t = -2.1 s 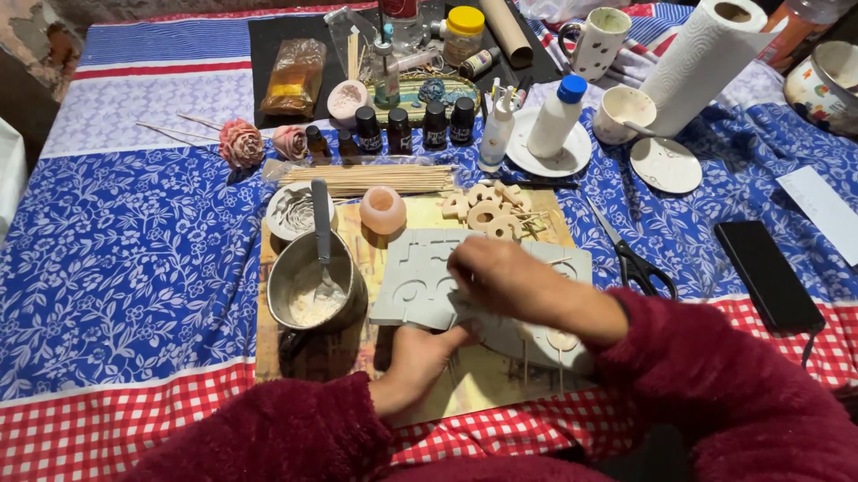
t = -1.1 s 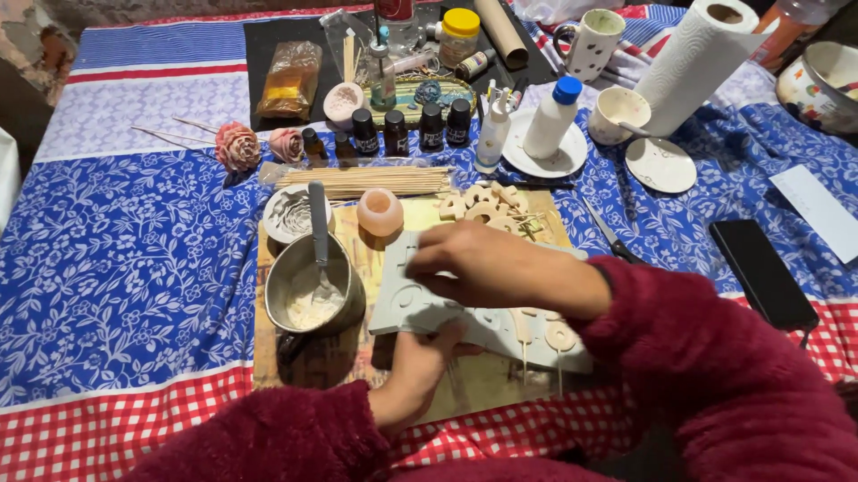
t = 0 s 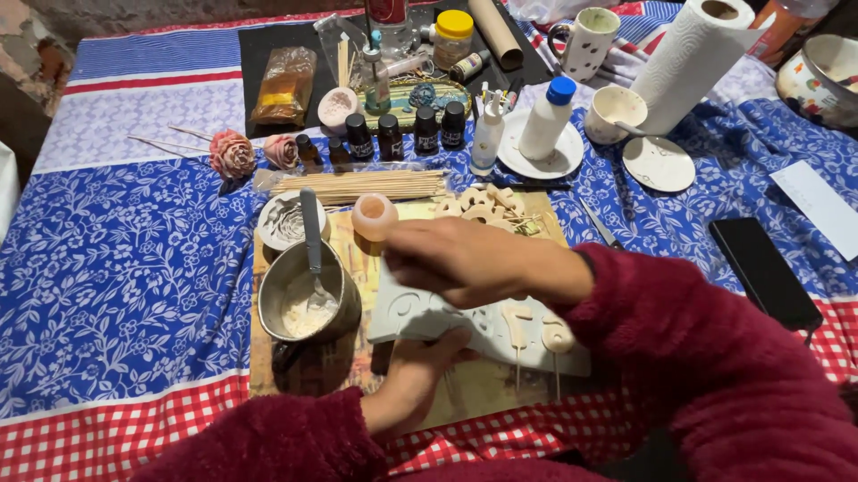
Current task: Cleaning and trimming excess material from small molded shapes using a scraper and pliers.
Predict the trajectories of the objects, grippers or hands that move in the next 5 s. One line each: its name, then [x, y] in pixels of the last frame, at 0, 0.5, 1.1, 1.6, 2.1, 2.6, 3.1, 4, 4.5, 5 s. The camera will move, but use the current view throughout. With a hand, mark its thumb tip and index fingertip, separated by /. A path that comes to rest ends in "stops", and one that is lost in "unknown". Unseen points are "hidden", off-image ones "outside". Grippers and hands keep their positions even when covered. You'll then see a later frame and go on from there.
gray silicone number mold: [469, 315] [467, 313] [484, 299] [475, 311] stops
wax number 8 on a stick: hidden hidden [510, 276] [473, 291] [429, 293] [429, 286] [439, 303] [292, 291] [363, 281] [418, 271]
red-handled utility knife: [495, 260] [495, 260] [495, 260] [495, 260] [501, 262] [507, 263] [509, 275] [441, 319] [505, 327] [553, 268]
metal pot with wax shavings: [307, 293] [307, 293] [307, 293] [307, 293] [307, 293] [307, 293] [307, 293] [314, 295] [373, 288] [433, 295]
gray-handled spoon: [312, 244] [312, 244] [312, 244] [312, 244] [312, 244] [312, 244] [312, 244] [320, 247] [385, 224] [450, 239]
left hand: [462, 331]/[463, 320] [471, 366]/[484, 359] [489, 323]/[484, 304] [468, 303]/[472, 287] [433, 290]/[432, 282] [440, 292]/[440, 283] [437, 301]/[438, 275] [294, 285]/[292, 273] [368, 280]/[366, 259] [421, 267]/[423, 247]
right hand: [402, 284]/[403, 266] [346, 276]/[334, 263] [532, 287]/[528, 257] [504, 293]/[499, 281] [462, 290]/[456, 290] [514, 287]/[527, 257] [499, 296]/[510, 275] [392, 298]/[365, 277] [452, 303]/[408, 260] [502, 262]/[481, 249]

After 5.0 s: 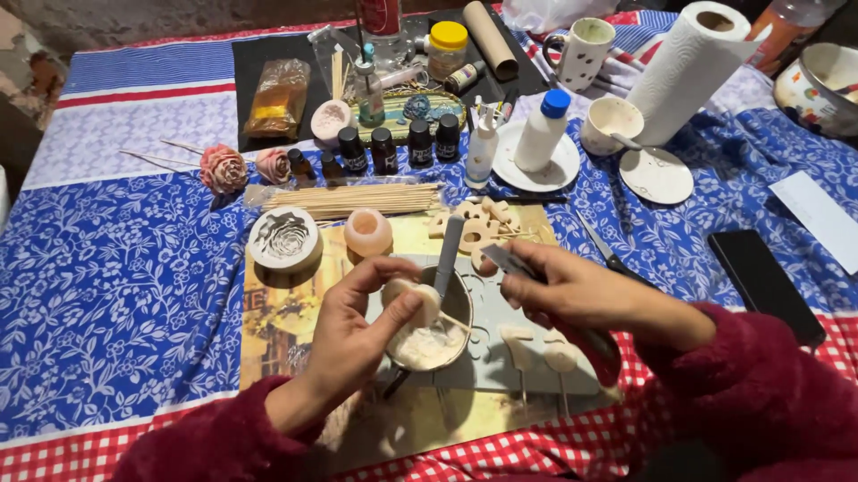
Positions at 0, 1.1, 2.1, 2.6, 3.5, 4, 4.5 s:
wax number 8 on a stick: [413, 301] [429, 333] [427, 331] [425, 328] [430, 334] stops
red-handled utility knife: [550, 297] hidden hidden [458, 312] [457, 318] [460, 322] [461, 323]
left hand: [416, 297]/[418, 276] [416, 313]/[426, 308] [413, 311]/[423, 307] [411, 307]/[421, 303] [419, 316]/[429, 309] stops
right hand: [498, 291]/[478, 276] [444, 305]/[473, 329] [445, 303]/[474, 328] [443, 333]/[450, 322] [435, 358]/[445, 331] [435, 362]/[438, 340] [435, 361]/[439, 343]

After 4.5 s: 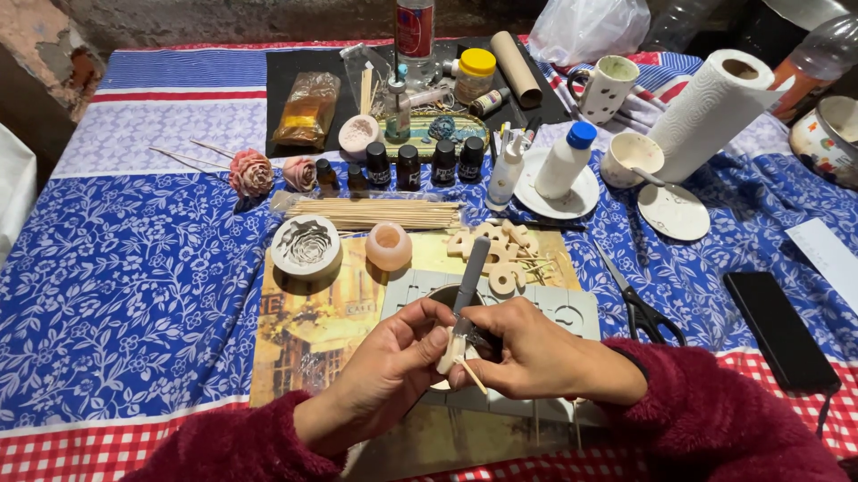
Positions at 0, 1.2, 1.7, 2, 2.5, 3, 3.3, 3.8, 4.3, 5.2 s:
wax number 8 on a stick: [452, 349] [448, 344] [448, 345] [446, 343] [446, 342] [444, 339] [441, 342] [441, 345] [440, 349] [424, 325]
red-handled utility knife: [483, 339] [479, 333] [478, 336] [477, 339] [475, 341] [473, 339] [474, 341] [474, 340] [473, 339] [487, 316]
left hand: [442, 330]/[452, 326] [438, 325]/[448, 317] [438, 324]/[446, 318] [436, 325]/[445, 318] [434, 324]/[443, 317] [433, 324]/[441, 316] [436, 325]/[447, 317] [441, 324]/[453, 325] [441, 324]/[455, 328] [433, 319]/[439, 304]
right hand: [454, 374]/[458, 357] [455, 363]/[466, 333] [455, 363]/[467, 339] [455, 363]/[467, 339] [454, 360]/[471, 336] [449, 363]/[482, 342] [460, 366]/[473, 337] [459, 363]/[482, 335] [464, 359]/[483, 333] [483, 338]/[486, 316]

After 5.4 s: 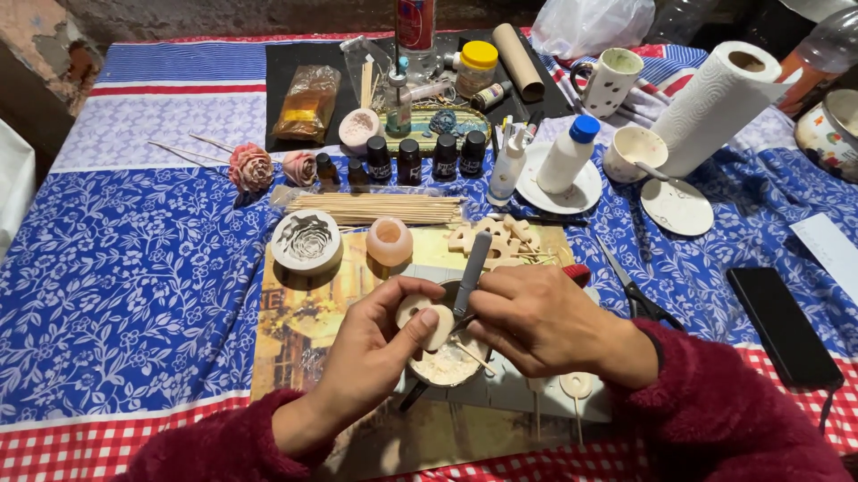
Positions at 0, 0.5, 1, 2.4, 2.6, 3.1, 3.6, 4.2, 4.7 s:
wax number 8 on a stick: [426, 321] [434, 326] [436, 327] [428, 331] [437, 342] [442, 346] [446, 346] [450, 349] [454, 353]
red-handled utility knife: [523, 295] [523, 303] [462, 328] [476, 331] [477, 326] [473, 326] [480, 320] [500, 328] [496, 330]
left hand: [435, 315]/[441, 298] [436, 314]/[449, 302] [437, 315]/[448, 302] [426, 320]/[410, 301] [434, 332]/[428, 305] [438, 337]/[433, 316] [437, 328]/[443, 317] [442, 329]/[454, 316] [446, 334]/[455, 319]
right hand: [472, 331]/[488, 314] [471, 338]/[489, 326] [468, 337]/[486, 340] [481, 355]/[487, 339] [484, 352]/[510, 345] [495, 343]/[497, 331] [502, 344]/[503, 329] [484, 358]/[471, 347] [471, 373]/[487, 354]

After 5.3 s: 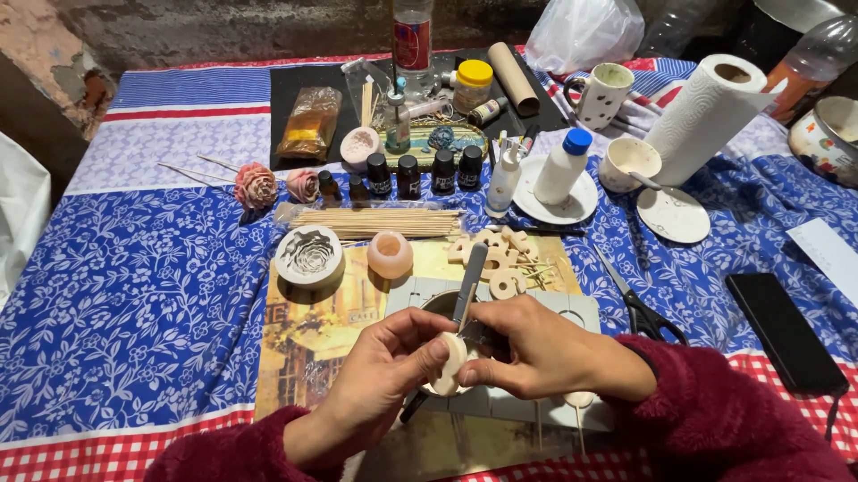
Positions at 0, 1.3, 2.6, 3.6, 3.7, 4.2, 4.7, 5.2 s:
wax number 8 on a stick: [448, 363] [446, 356] [444, 344] [453, 350] [453, 350] [451, 348] [450, 347] [444, 334]
left hand: [442, 342]/[452, 330] [438, 337]/[449, 326] [426, 328]/[431, 316] [436, 334]/[438, 328] [435, 335]/[437, 327] [434, 333]/[437, 326] [433, 331]/[435, 325] [427, 323]/[424, 314]
right hand: [461, 380]/[463, 344] [469, 376]/[484, 354] [473, 368]/[470, 344] [468, 389]/[483, 365] [469, 390]/[485, 363] [464, 387]/[491, 364] [463, 381]/[483, 361] [475, 367]/[499, 336]

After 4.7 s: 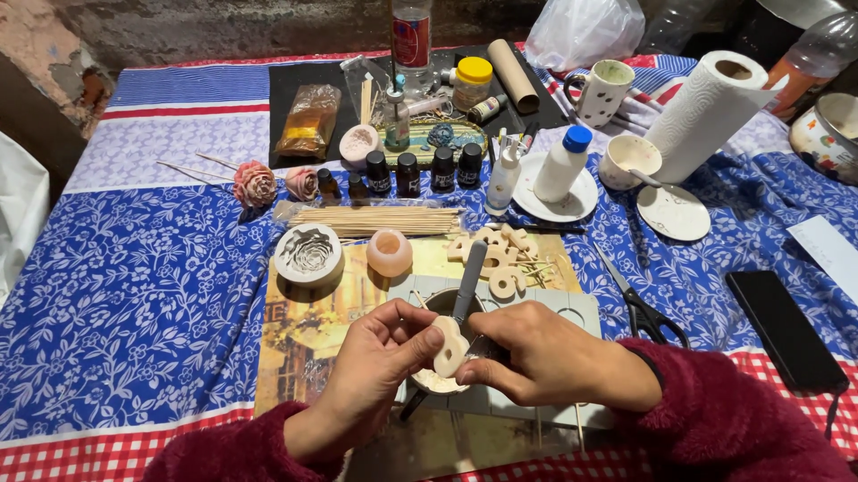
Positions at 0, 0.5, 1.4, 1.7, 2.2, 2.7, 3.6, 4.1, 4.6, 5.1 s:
wax number 8 on a stick: [449, 345] [443, 333] [458, 327] [451, 318] [446, 332] [458, 318] [462, 328] [463, 337] stops
red-handled utility knife: [484, 345] [489, 334] [546, 340] [537, 339] [513, 329] [526, 334] [549, 351] [550, 357] [548, 370] [548, 365]
left hand: [432, 330]/[435, 324] [427, 322]/[424, 313] [452, 356]/[441, 299] [430, 335]/[413, 285] [439, 348]/[443, 311] [445, 354]/[439, 294] [460, 373]/[448, 306] [460, 370]/[450, 334] [455, 375]/[451, 346] [460, 385]/[445, 342]
right hand: [462, 379]/[482, 359] [474, 365]/[499, 334] [482, 329]/[473, 330] [473, 328]/[470, 326] [466, 345]/[468, 340] [487, 333]/[488, 315] [482, 317]/[489, 332] [480, 327]/[487, 342] [473, 338]/[482, 350] [475, 334]/[488, 350]

